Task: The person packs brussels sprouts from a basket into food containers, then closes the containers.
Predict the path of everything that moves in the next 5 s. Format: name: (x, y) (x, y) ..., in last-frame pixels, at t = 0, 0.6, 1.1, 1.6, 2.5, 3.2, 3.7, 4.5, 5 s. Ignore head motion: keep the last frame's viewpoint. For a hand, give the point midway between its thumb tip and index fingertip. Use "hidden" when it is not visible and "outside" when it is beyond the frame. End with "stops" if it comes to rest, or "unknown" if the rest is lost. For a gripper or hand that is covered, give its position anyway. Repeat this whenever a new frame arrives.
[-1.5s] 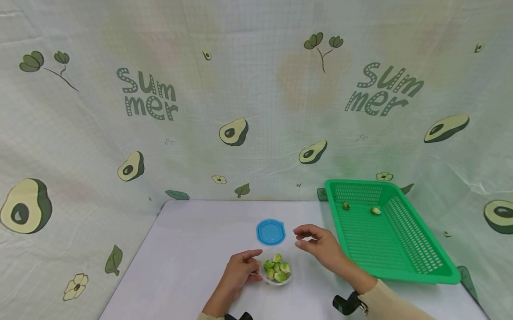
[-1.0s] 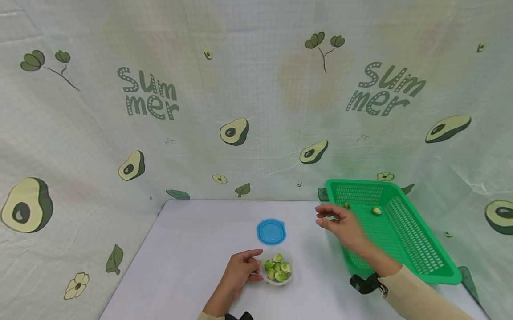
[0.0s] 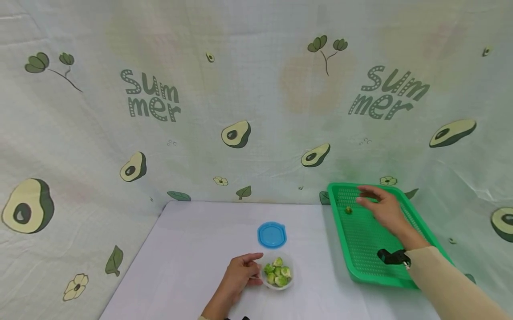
green brussels sprout half: (378, 215) (378, 215) (378, 215) (378, 215) (376, 218) (364, 223) (368, 223) (363, 214) (362, 211)
right hand: (363, 195) (371, 197) (379, 201) (379, 205) (380, 212) (375, 215) (371, 222) (365, 217) (364, 212)

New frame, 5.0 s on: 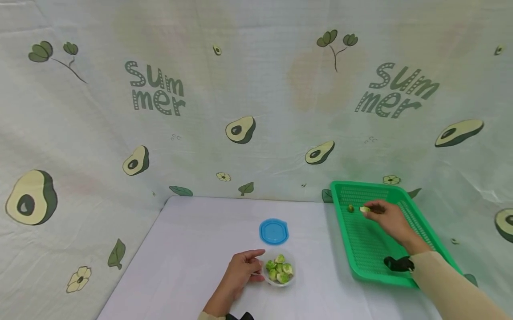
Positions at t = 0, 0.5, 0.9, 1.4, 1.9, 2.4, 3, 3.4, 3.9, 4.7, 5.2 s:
green brussels sprout half: (365, 210) (361, 208) (353, 209) (343, 211) (329, 216) (314, 223) (297, 238) (285, 256) (281, 262) (278, 265) (278, 265)
right hand: (367, 211) (364, 209) (357, 210) (346, 212) (333, 217) (318, 227) (299, 243) (286, 258) (281, 265) stops

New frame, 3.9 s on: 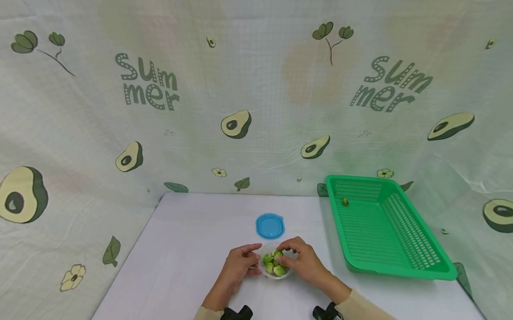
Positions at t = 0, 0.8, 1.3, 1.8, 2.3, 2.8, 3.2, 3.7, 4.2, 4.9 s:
right hand: (278, 258) (278, 258) (279, 257) (282, 253) (287, 243) (301, 223) (324, 200) (350, 178) (352, 180) (350, 189)

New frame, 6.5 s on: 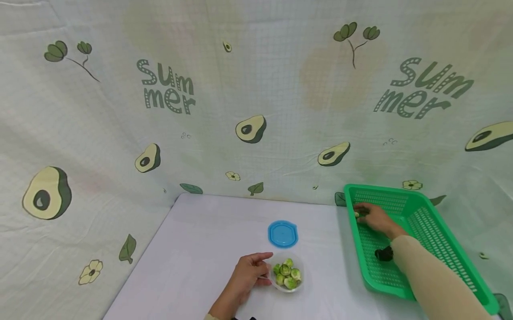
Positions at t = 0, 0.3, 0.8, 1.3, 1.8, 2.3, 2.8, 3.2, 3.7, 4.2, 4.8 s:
green brussels sprout half: (357, 214) (357, 218) (358, 217) (363, 212) (369, 213) (370, 213) (369, 208) (362, 208) (349, 212) (339, 215) (322, 225)
right hand: (361, 216) (361, 218) (361, 220) (367, 215) (374, 214) (374, 212) (374, 207) (368, 208) (355, 212) (345, 216) (326, 228)

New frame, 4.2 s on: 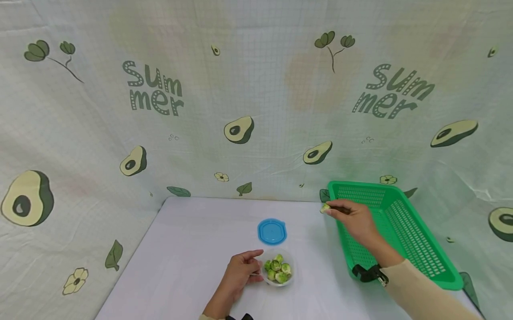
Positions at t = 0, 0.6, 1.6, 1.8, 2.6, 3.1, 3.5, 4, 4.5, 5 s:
green brussels sprout half: (325, 209) (309, 219) (270, 255) (268, 259) (267, 267) stops
left hand: (264, 262) (264, 262) (263, 260) (263, 261) (263, 261) (263, 261) (263, 261) (263, 260) (263, 261) (250, 242)
right hand: (330, 210) (313, 221) (271, 258) (268, 263) (270, 262) (272, 256) (274, 254) (278, 249) (285, 239) (300, 219)

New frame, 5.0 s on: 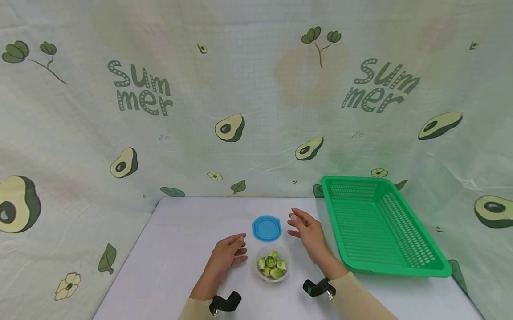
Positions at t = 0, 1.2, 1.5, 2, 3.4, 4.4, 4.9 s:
blue plastic lid: (267, 228) (267, 228) (267, 228) (269, 225) (272, 241) (272, 259) (272, 260)
left hand: (245, 240) (247, 218) (248, 218) (252, 217) (260, 236) (260, 254) (260, 255)
right hand: (294, 215) (291, 216) (290, 217) (285, 220) (288, 236) (287, 252) (287, 255)

